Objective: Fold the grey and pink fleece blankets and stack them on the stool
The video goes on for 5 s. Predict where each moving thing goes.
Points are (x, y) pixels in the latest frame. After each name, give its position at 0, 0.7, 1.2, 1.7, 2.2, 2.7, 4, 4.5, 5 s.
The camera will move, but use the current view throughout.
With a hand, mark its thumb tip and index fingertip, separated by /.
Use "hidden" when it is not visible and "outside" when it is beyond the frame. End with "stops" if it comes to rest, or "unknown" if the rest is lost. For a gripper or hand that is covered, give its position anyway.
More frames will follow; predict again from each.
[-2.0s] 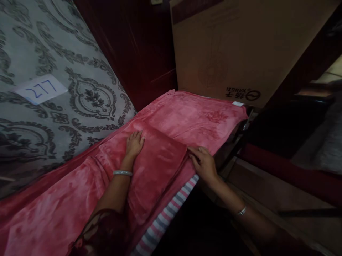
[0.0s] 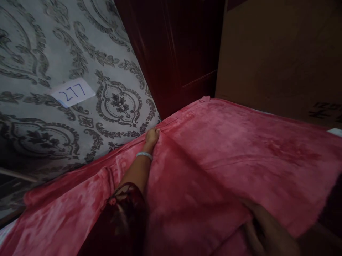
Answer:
pink fleece blanket: (136, 203) (129, 213) (124, 229) (137, 217) (129, 230) (126, 231) (125, 244) (128, 226) (125, 240)
left hand: (158, 130)/(158, 131) (150, 138)/(149, 141) (129, 156)/(128, 157) (131, 157)/(130, 157) (104, 175)/(104, 167) (106, 186)/(114, 175) (107, 198)/(118, 182) (118, 181)/(117, 170) (59, 230)/(63, 206)
right hand: (247, 217)/(238, 202) (244, 215)/(232, 194) (225, 246)/(213, 211) outside outside outside outside outside outside

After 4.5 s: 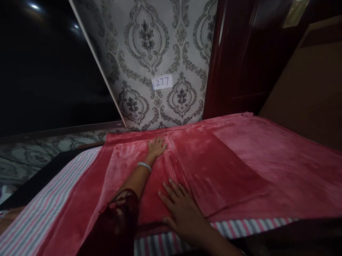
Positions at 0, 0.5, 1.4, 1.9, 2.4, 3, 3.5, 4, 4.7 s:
pink fleece blanket: (174, 171) (177, 171) (176, 174) (178, 171) (200, 154) (198, 167) (198, 169) (199, 165) (185, 150)
left hand: (167, 145)/(164, 139) (140, 153)/(138, 143) (98, 199)/(98, 179) (112, 158)/(115, 152) unknown
right hand: (163, 222)/(158, 194) (165, 219)/(160, 196) (123, 236)/(112, 199) (124, 213)/(113, 185) (228, 162)/(226, 151) (270, 170)/(261, 164) (257, 174)/(252, 168) (244, 169)/(242, 163) (283, 135)/(272, 107)

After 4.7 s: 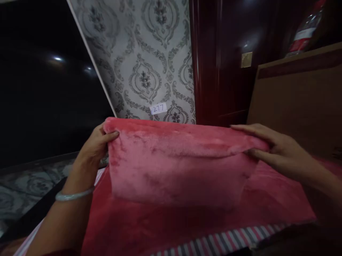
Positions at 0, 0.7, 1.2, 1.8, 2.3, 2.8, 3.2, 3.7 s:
pink fleece blanket: (179, 162) (171, 182) (172, 185) (172, 188) stops
left hand: (125, 132)/(122, 127) (120, 210)/(122, 202) (134, 183)/(135, 172) (155, 149)/(156, 147) (143, 155)/(144, 152) (156, 154)/(155, 148) (170, 186)/(167, 173) (172, 204)/(168, 185)
right hand: (240, 145)/(229, 126) (218, 189)/(205, 184) (197, 176)/(191, 163) (185, 142)/(183, 141) (196, 148)/(187, 144) (178, 146)/(174, 143) (173, 170)/(172, 162) (190, 196)/(186, 183)

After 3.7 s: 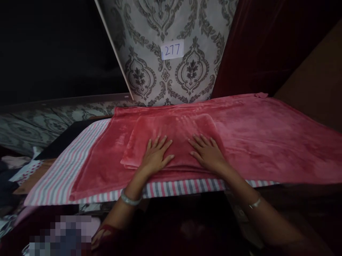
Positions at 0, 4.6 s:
right hand: (190, 151)/(188, 140) (191, 116)/(194, 109)

